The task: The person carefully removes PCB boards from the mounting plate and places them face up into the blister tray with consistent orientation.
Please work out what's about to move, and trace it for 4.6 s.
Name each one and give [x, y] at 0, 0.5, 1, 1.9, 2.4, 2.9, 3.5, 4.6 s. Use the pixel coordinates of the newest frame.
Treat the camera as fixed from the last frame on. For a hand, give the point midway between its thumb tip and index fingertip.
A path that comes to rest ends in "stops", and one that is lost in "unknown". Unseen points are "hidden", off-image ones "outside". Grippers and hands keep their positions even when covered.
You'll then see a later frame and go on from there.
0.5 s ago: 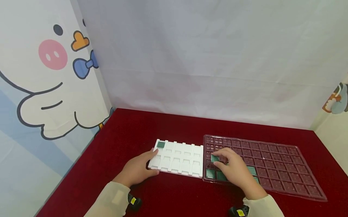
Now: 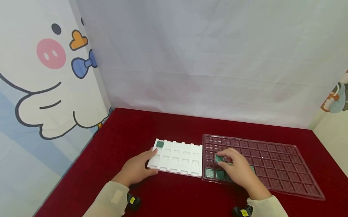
right hand: [212, 155] [214, 157] [214, 160] [213, 160] [213, 160] [210, 154] [195, 150] [171, 143]

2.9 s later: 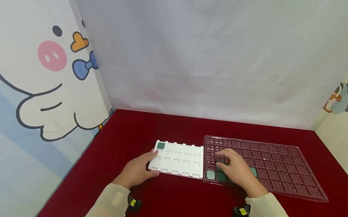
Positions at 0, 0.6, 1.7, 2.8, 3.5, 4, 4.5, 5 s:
right hand: [211, 156] [196, 151] [172, 144] [161, 142] [159, 143] [158, 144] [159, 142] [162, 144]

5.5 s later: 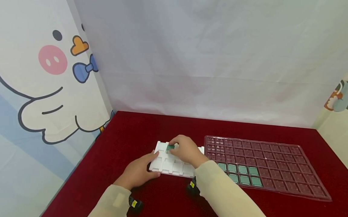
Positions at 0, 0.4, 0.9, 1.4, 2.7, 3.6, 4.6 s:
small green square PCB: [170, 148] [174, 149] [178, 151] [184, 153] [209, 161] [213, 163] [212, 165]
right hand: [167, 145] [171, 147] [174, 149] [180, 151] [202, 158] [207, 160] [207, 161]

